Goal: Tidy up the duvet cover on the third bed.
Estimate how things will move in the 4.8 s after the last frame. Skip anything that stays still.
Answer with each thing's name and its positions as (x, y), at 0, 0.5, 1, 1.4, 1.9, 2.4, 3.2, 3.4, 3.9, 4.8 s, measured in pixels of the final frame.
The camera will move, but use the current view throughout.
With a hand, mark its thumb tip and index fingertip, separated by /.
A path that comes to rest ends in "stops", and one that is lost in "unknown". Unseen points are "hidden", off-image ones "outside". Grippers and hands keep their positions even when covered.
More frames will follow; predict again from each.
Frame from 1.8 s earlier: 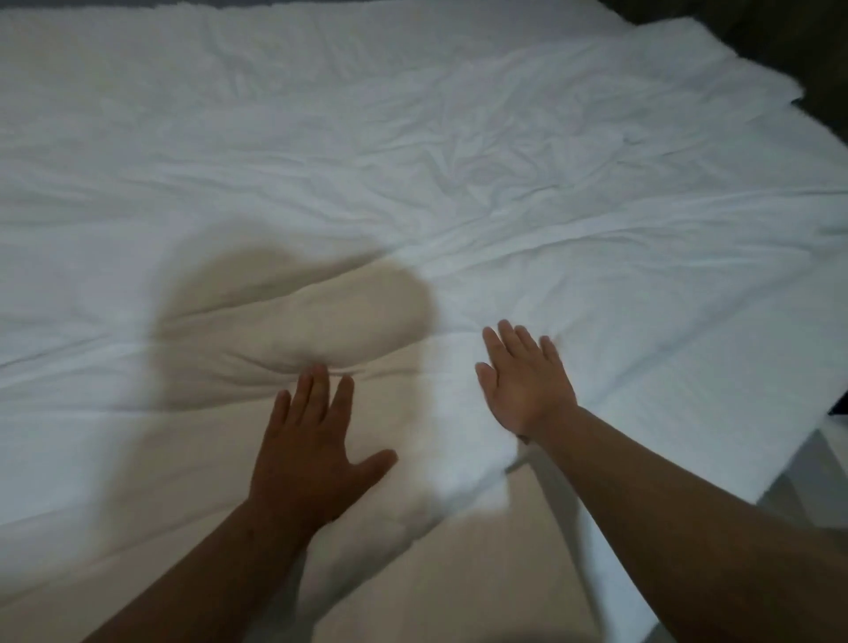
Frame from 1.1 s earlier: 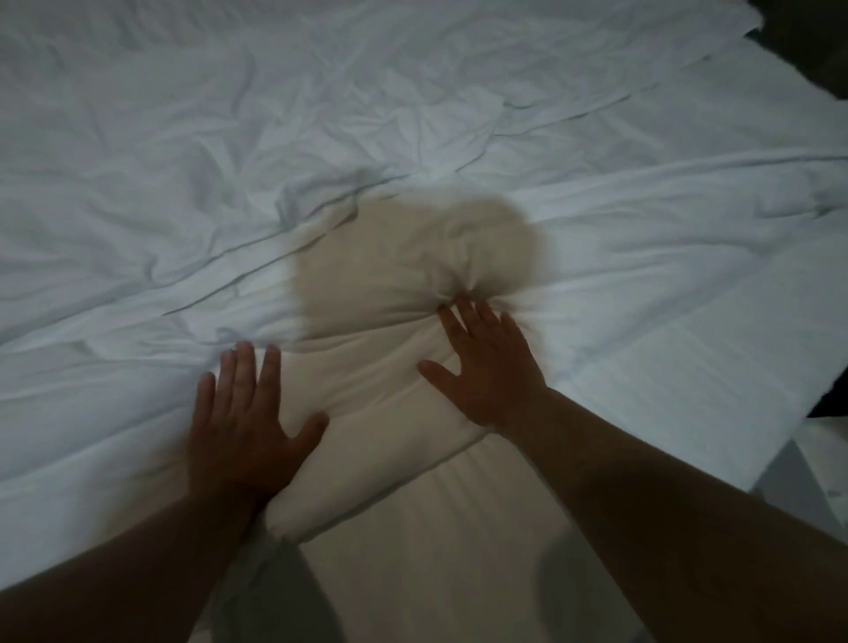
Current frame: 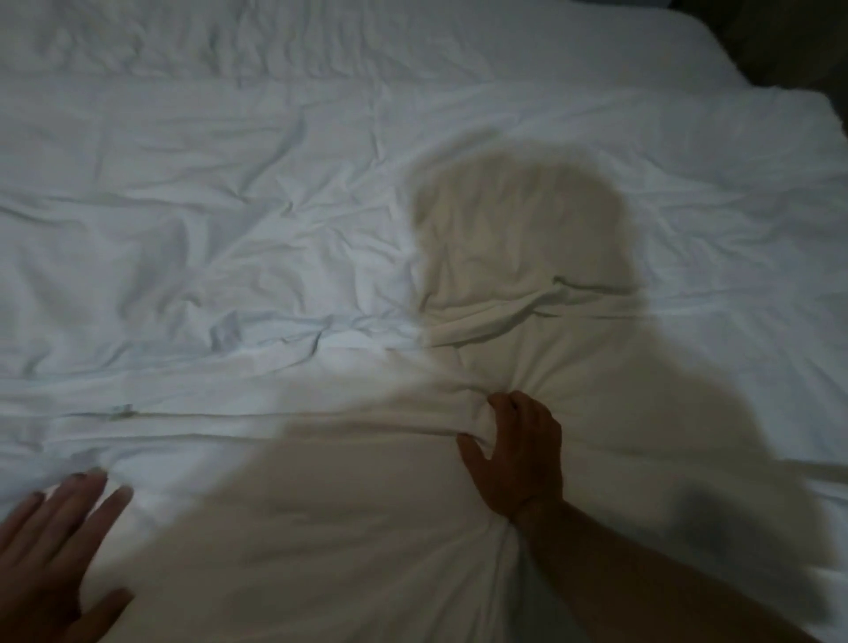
white duvet: (398, 351) (554, 340) (689, 338) (688, 309) (685, 303) (697, 292) (649, 322) (677, 359) (741, 585) (751, 523)
left hand: (145, 566)/(135, 475) (539, 466)/(500, 434) (648, 433)/(626, 434) (584, 338)/(561, 362) (562, 342)/(537, 365) (625, 356)/(589, 336) (609, 525)/(560, 503) (624, 566)/(579, 561) outside outside/(650, 516)
right hand: (465, 433)/(495, 401) (575, 459)/(568, 430) outside/(834, 503) (797, 366)/(790, 358) (796, 351)/(783, 331) (784, 385)/(773, 358) (739, 464)/(708, 438) (780, 504)/(757, 485) outside outside/(834, 488)

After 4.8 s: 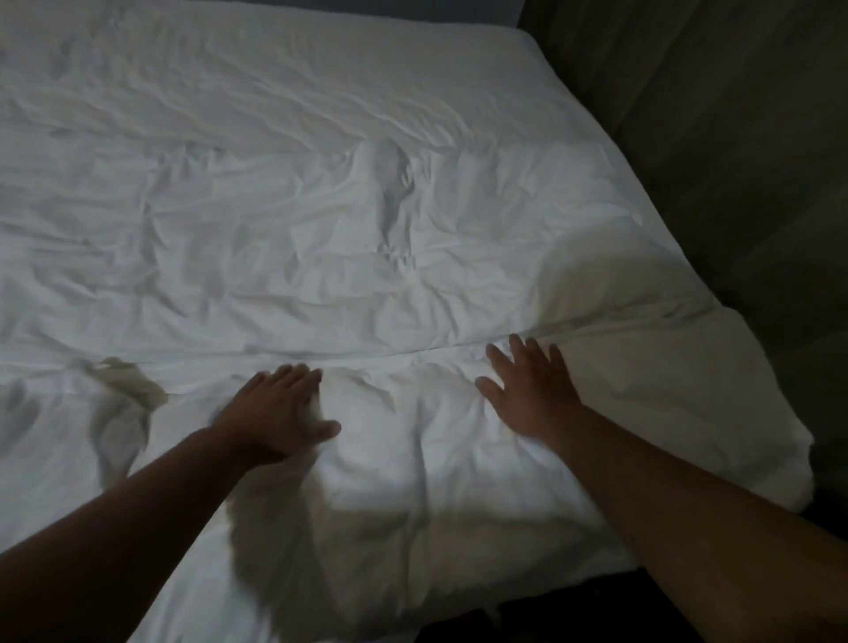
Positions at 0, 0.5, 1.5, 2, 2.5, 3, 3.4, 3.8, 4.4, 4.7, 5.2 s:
white duvet: (384, 358) (424, 318) (436, 247) (438, 232) (447, 222) (444, 242) (460, 257) (481, 287) (466, 307) (483, 299) (566, 275)
left hand: (338, 419)/(318, 361) (359, 364)/(336, 349) (375, 182)/(361, 190) (371, 145)/(354, 147) (374, 148)/(359, 158) (370, 148)/(351, 154) (432, 219)/(410, 193) (438, 273)/(408, 265) (381, 358)/(339, 387) (444, 341)/(425, 352) (723, 369)/(675, 330)
right hand: (477, 377)/(489, 346) (495, 347)/(500, 324) (515, 194)/(521, 203) (502, 155)/(508, 163) (512, 165)/(520, 159) (528, 182)/(539, 166) (528, 205)/(528, 208) (557, 280)/(558, 264) (590, 337)/(602, 347) (649, 325)/(663, 322) (788, 406)/(735, 438)

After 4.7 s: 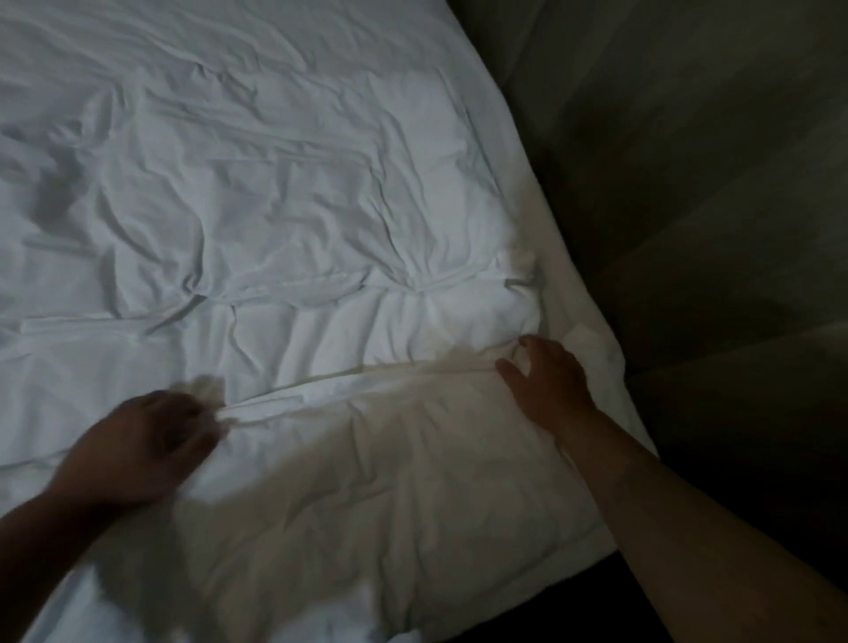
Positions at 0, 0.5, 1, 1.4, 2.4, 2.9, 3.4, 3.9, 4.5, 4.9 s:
white duvet: (285, 351) (396, 310) (438, 361) (428, 364) (290, 339) (273, 326) (327, 277) (319, 234) (341, 246) (330, 243)
left hand: (216, 428)/(203, 434) (565, 424)/(530, 363) (630, 490)/(605, 446) (553, 488)/(486, 455) (203, 413)/(169, 444) (190, 269)/(156, 262) (259, 152)/(192, 126) (211, 67)/(189, 76) (243, 137)/(203, 106) (293, 214)/(238, 189)
right hand: (501, 360)/(522, 348) (631, 459)/(588, 474) (694, 517)/(718, 504) (622, 484)/(673, 477) (390, 365)/(412, 320) (395, 275)/(418, 276) (416, 170)/(478, 145) (434, 110)/(449, 82) (441, 160)/(454, 154) (429, 184)/(466, 151)

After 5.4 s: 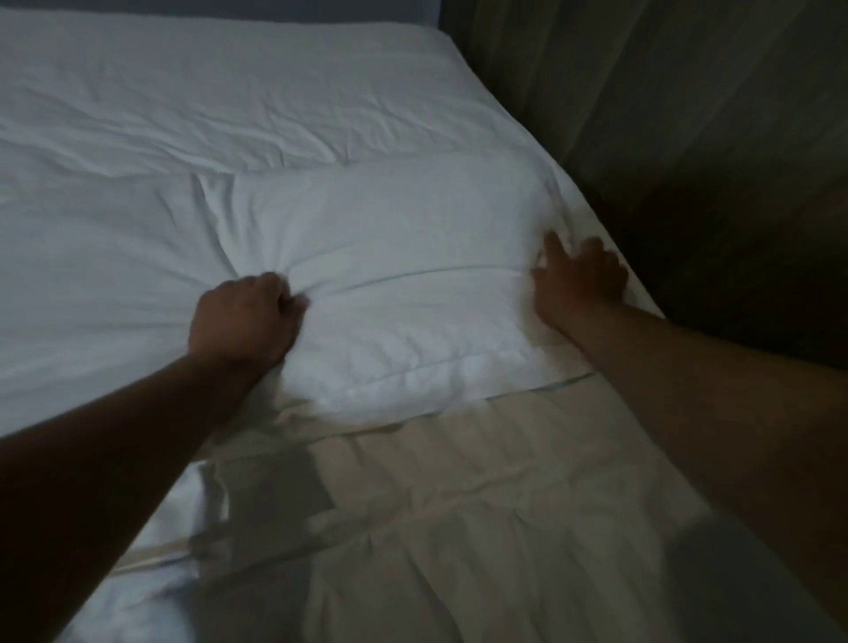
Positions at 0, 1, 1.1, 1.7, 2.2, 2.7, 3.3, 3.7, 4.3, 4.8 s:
white duvet: (371, 384) (317, 491) (305, 483) (299, 517) (222, 570) outside outside outside outside hidden
left hand: (307, 287)/(276, 298) (143, 609)/(116, 626) (140, 492)/(117, 490) outside/(134, 628) outside outside unknown
right hand: (539, 264)/(555, 234) (563, 459)/(580, 475) (564, 395)/(573, 403) (548, 588)/(570, 507) (626, 587)/(666, 524) outside outside outside outside unknown

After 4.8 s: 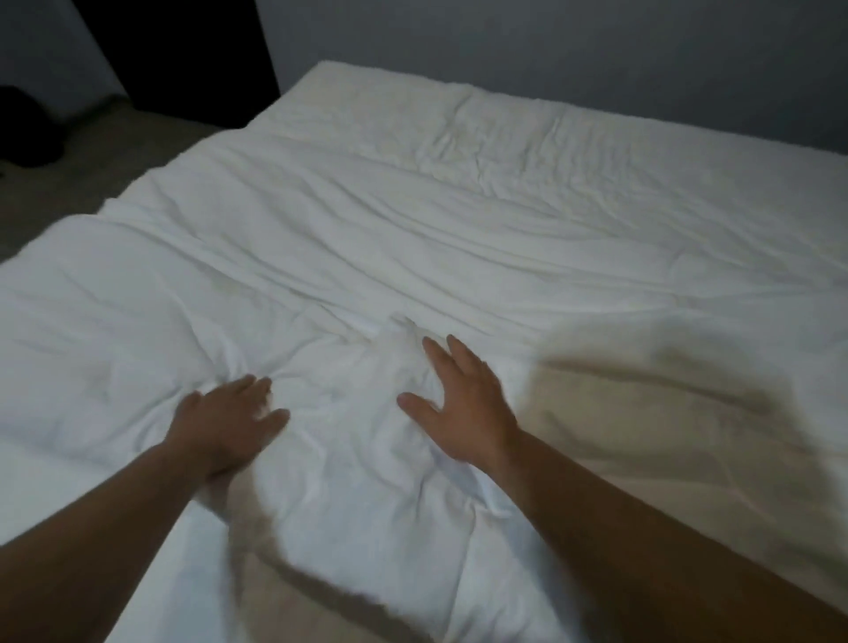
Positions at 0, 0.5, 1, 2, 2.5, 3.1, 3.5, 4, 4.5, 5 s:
white duvet: (384, 365) (262, 321) (253, 300) (320, 275) (334, 265) (301, 248) (302, 231) (364, 244) (372, 231) (280, 208)
left hand: (289, 410)/(272, 389) (144, 356)/(120, 339) (150, 339)/(129, 350) (292, 207)/(293, 181) (294, 175)/(288, 175) (297, 178)/(292, 182) (295, 196)/(310, 173) (306, 199)/(319, 182) (304, 193)/(311, 197) (294, 165)/(311, 157)
right hand: (398, 394)/(427, 341) (325, 360)/(352, 352) (328, 351)/(340, 344) (390, 230)/(437, 203) (418, 213)/(425, 223) (319, 210)/(366, 213) (329, 217)/(373, 218) (342, 225)/(381, 224) (346, 223)/(377, 231) (252, 187)/(278, 226)

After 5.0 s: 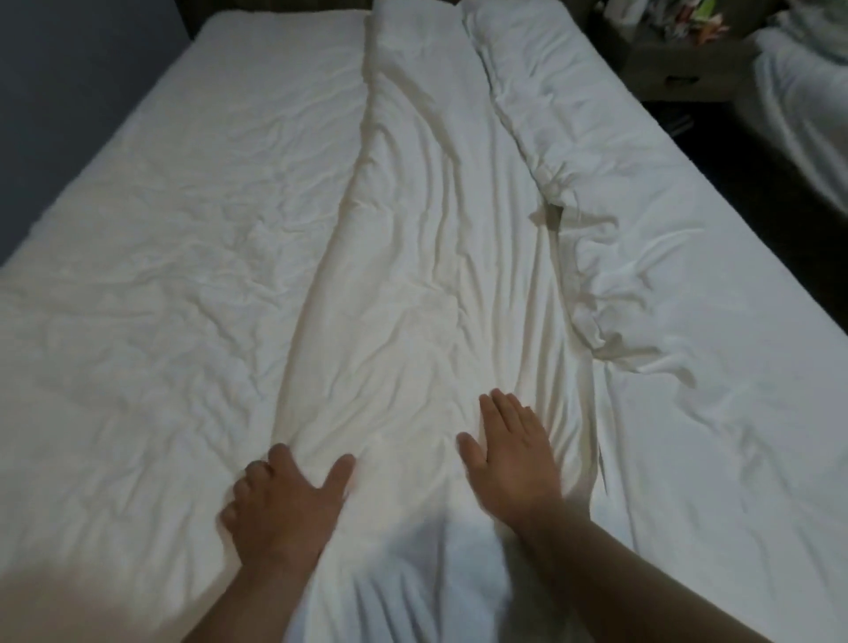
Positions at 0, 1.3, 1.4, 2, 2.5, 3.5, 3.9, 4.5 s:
white duvet: (530, 312) (509, 417) (506, 430) (504, 448) (496, 467) (533, 456) (545, 461) (582, 456)
left hand: (341, 451)/(284, 462) (268, 507)/(241, 514) (309, 524)/(279, 509) (269, 566)/(229, 524) (215, 531)/(232, 539) outside outside (606, 543)/(581, 549)
right hand: (463, 435)/(482, 395) (418, 566)/(473, 503) (423, 567)/(490, 507) (436, 577)/(489, 521) (429, 559)/(414, 539) (524, 635)/(576, 638) outside outside

